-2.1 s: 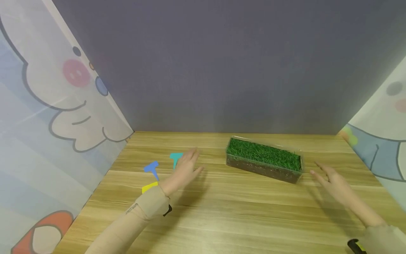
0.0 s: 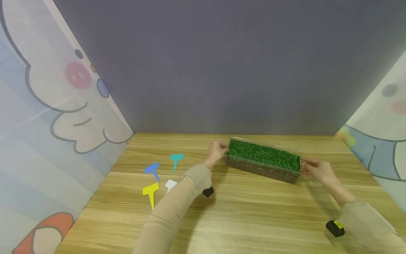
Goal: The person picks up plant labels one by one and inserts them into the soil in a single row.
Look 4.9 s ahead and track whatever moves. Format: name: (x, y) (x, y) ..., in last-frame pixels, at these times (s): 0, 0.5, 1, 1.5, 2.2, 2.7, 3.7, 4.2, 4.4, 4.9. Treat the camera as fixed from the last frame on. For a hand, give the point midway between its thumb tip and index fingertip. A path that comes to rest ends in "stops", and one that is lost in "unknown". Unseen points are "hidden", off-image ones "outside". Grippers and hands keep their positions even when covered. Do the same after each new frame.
white plant label: (170, 186) (170, 186) (170, 186) (170, 186) (170, 186) (170, 186) (170, 186) (170, 186) (170, 186) (201, 158)
left hand: (228, 148) (228, 149) (227, 149) (228, 149) (226, 150) (225, 150) (219, 152) (207, 159) (203, 161) (200, 164)

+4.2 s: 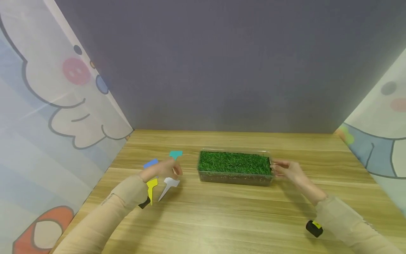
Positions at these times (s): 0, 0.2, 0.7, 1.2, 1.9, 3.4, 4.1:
white plant label: (169, 185) (169, 185) (170, 184) (170, 184) (170, 183) (170, 181) (174, 170)
left hand: (178, 180) (174, 183) (172, 186) (171, 186) (170, 186) (172, 183) (177, 168)

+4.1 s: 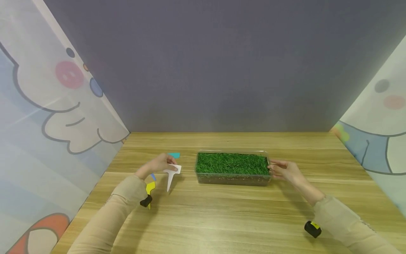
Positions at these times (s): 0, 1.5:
white plant label: (172, 173) (204, 148)
left hand: (174, 171) (208, 145)

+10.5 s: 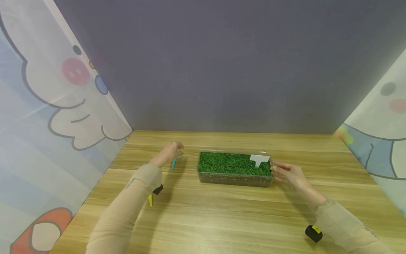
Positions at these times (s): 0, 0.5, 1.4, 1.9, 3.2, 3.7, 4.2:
teal plant label: (175, 158) (175, 158) (176, 156) (176, 156) (173, 156) (176, 152) (181, 146)
left hand: (181, 153) (179, 153) (175, 157) (174, 158) (172, 156) (177, 149) (180, 144)

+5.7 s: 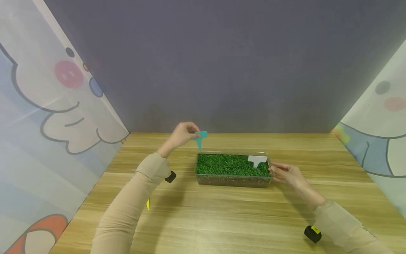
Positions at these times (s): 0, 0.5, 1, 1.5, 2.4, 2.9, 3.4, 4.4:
teal plant label: (199, 138) (210, 139) (220, 143) (231, 147) (239, 154) (239, 156) (240, 158) (239, 160)
left hand: (199, 135) (210, 137) (223, 141) (233, 145) (242, 153) (243, 156) (243, 158) (242, 161)

